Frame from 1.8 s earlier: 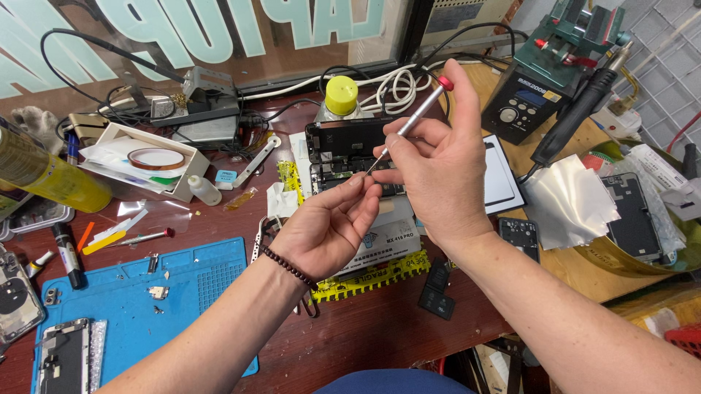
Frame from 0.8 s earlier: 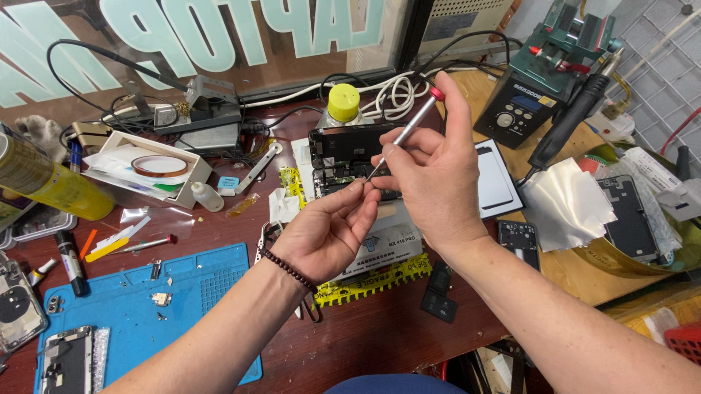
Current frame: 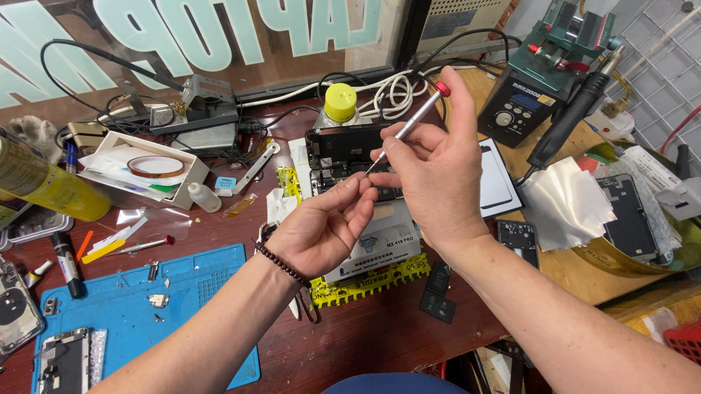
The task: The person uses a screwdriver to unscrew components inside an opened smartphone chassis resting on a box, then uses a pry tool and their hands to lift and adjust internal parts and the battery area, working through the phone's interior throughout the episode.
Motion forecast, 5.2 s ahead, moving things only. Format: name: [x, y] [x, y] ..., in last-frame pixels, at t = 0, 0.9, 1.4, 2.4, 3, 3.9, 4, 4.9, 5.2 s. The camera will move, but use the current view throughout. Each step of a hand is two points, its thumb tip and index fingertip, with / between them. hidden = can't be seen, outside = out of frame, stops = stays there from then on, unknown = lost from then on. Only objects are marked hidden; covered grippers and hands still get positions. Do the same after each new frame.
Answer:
silver precision screwdriver with red cap: [406, 129] [405, 130] [407, 133] [408, 137] [405, 136] [412, 130] [409, 134] [395, 146] [395, 146]
left hand: [348, 179]/[363, 177] [349, 180]/[363, 178] [351, 179]/[363, 179] [352, 182]/[364, 183] [353, 184]/[364, 185] [358, 196]/[363, 197] [361, 209]/[359, 203] [353, 213]/[358, 180] [354, 213]/[359, 179]
right hand: [389, 141]/[444, 72] [388, 143]/[439, 75] [391, 144]/[440, 79] [391, 144]/[441, 86] [391, 148]/[439, 81] [398, 144]/[451, 77] [398, 146]/[448, 82] [385, 159]/[428, 103] [386, 159]/[426, 101]

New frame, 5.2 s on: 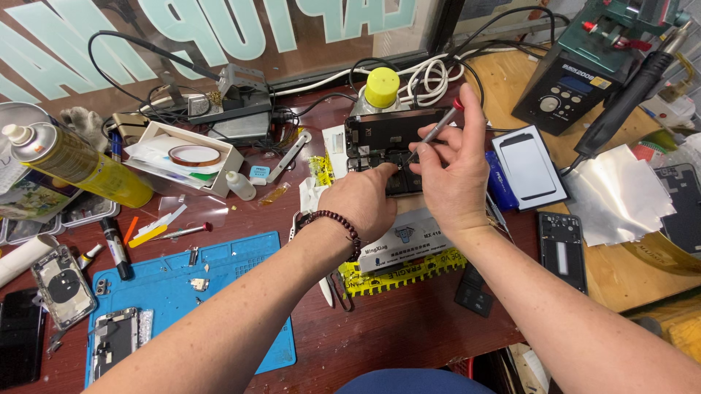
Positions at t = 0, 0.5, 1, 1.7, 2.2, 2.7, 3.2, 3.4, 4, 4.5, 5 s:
silver precision screwdriver with red cap: [433, 134] [427, 136] [440, 136] stops
left hand: [388, 203]/[392, 168] [386, 202]/[393, 169] [388, 202]/[394, 169] [401, 178]/[395, 176] [401, 177]/[396, 179] [400, 181]/[394, 185] [403, 175]/[396, 181] stops
right hand: [422, 148]/[468, 86] [416, 151]/[454, 90] [427, 148]/[475, 89] [433, 139]/[486, 104] [431, 141]/[485, 101] [433, 138]/[489, 94] stops

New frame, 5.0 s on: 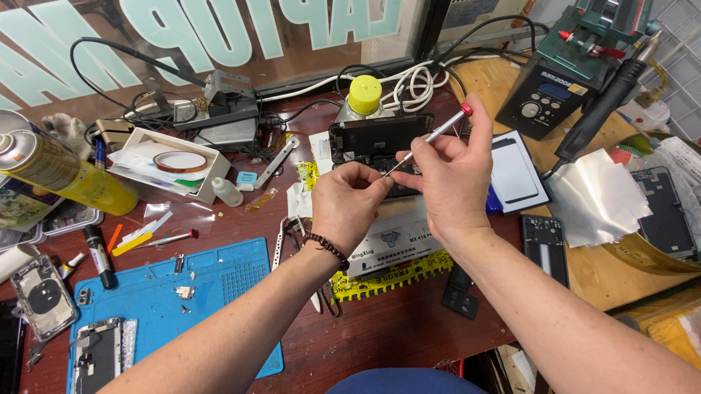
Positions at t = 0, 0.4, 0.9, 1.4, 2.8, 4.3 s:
silver precision screwdriver with red cap: [427, 141] [427, 141] [419, 131] [419, 140] [402, 144] [394, 142]
left hand: [390, 178]/[382, 188] [390, 179]/[382, 186] [380, 197]/[377, 174] stops
right hand: [416, 144]/[467, 99] [417, 143]/[468, 98] [410, 139]/[460, 81] [412, 147]/[454, 93] [393, 160]/[410, 109] [390, 148]/[393, 112]

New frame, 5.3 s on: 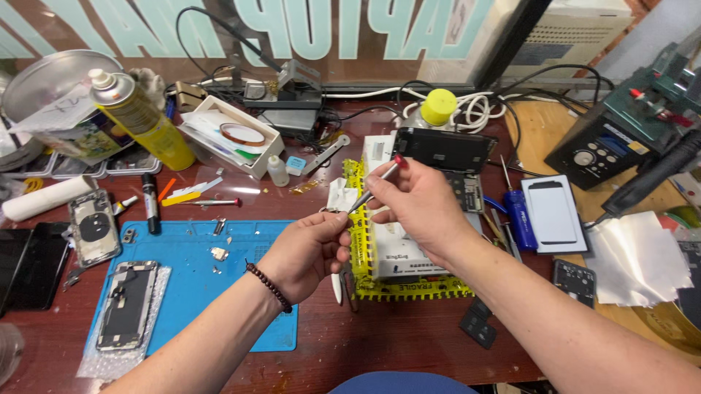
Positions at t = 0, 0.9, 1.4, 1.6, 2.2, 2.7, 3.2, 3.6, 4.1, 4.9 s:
silver precision screwdriver with red cap: [372, 188] [334, 201] [333, 203] [330, 198] [377, 165] [455, 163] [468, 171] [477, 169] [487, 150] [486, 152]
left hand: [339, 217]/[343, 228] [257, 246]/[272, 244] [261, 255]/[274, 252] [269, 256]/[279, 252] [343, 217]/[349, 224] [396, 200]/[397, 197] [407, 191]/[409, 196] [409, 191]/[412, 198] [428, 193]/[429, 195] [428, 198]/[427, 199]
right hand: [373, 181]/[370, 181] [329, 200]/[328, 201] [328, 200]/[328, 202] [325, 193]/[325, 194] [388, 151]/[382, 156] [476, 147]/[465, 156] [484, 158]/[474, 165] [496, 152]/[481, 159] [481, 151]/[518, 118] [478, 151]/[537, 116]

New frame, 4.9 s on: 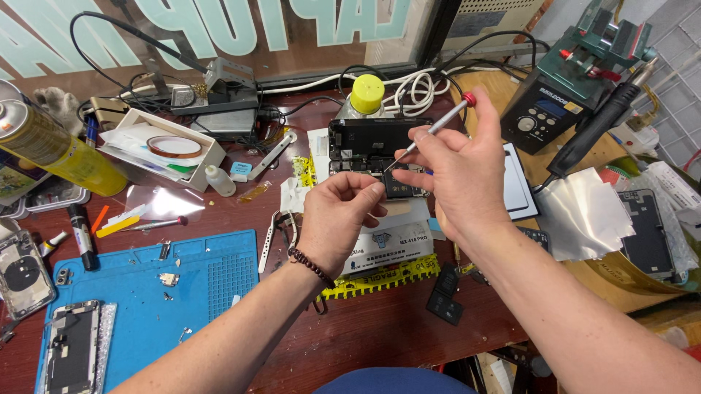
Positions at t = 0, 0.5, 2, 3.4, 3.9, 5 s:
silver precision screwdriver with red cap: [428, 132] [426, 139] [425, 138] [398, 130] [383, 138] [368, 143]
left hand: [380, 188]/[381, 189] [383, 197]/[384, 198] [383, 184]/[382, 187] [344, 202]/[321, 189] [363, 201]/[335, 176] [367, 199]/[347, 180]
right hand: [419, 133]/[473, 90] [415, 140]/[467, 100] [410, 144]/[468, 91] [385, 146]/[436, 85] [374, 151]/[415, 93] [373, 144]/[382, 101]

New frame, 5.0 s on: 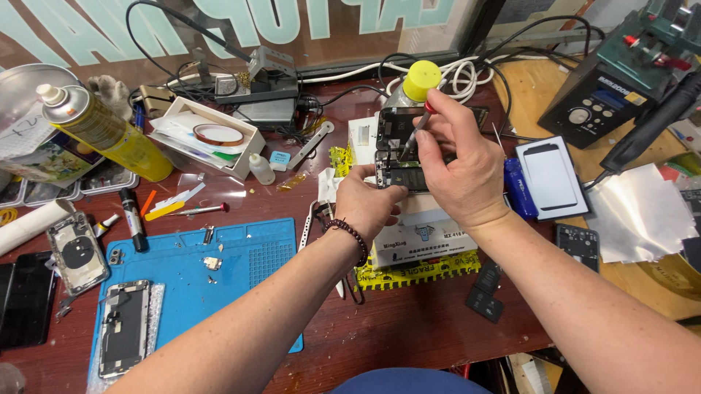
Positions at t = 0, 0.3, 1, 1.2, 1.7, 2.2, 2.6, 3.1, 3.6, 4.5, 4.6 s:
silver precision screwdriver with red cap: [415, 134] [419, 134] [407, 133] [409, 130] [418, 129] [455, 160] [430, 175] [387, 181] [332, 169] [292, 205] [291, 204]
left hand: [404, 191]/[383, 171] [404, 192]/[380, 171] [405, 194]/[378, 170] [405, 193]/[379, 170] [406, 193]/[378, 169] [390, 165]/[371, 177] [380, 169]/[361, 188] [240, 238]/[238, 237] [251, 246]/[250, 243] [235, 236]/[268, 243] [243, 238]/[268, 241]
right hand: [419, 135]/[433, 90] [423, 125]/[434, 96] [409, 121]/[412, 95] [407, 119]/[419, 97] [421, 112]/[431, 84] [441, 171]/[441, 157] [417, 180]/[415, 168] [368, 188]/[363, 183] [327, 166]/[326, 166] [287, 200]/[289, 199] [285, 197]/[289, 197]

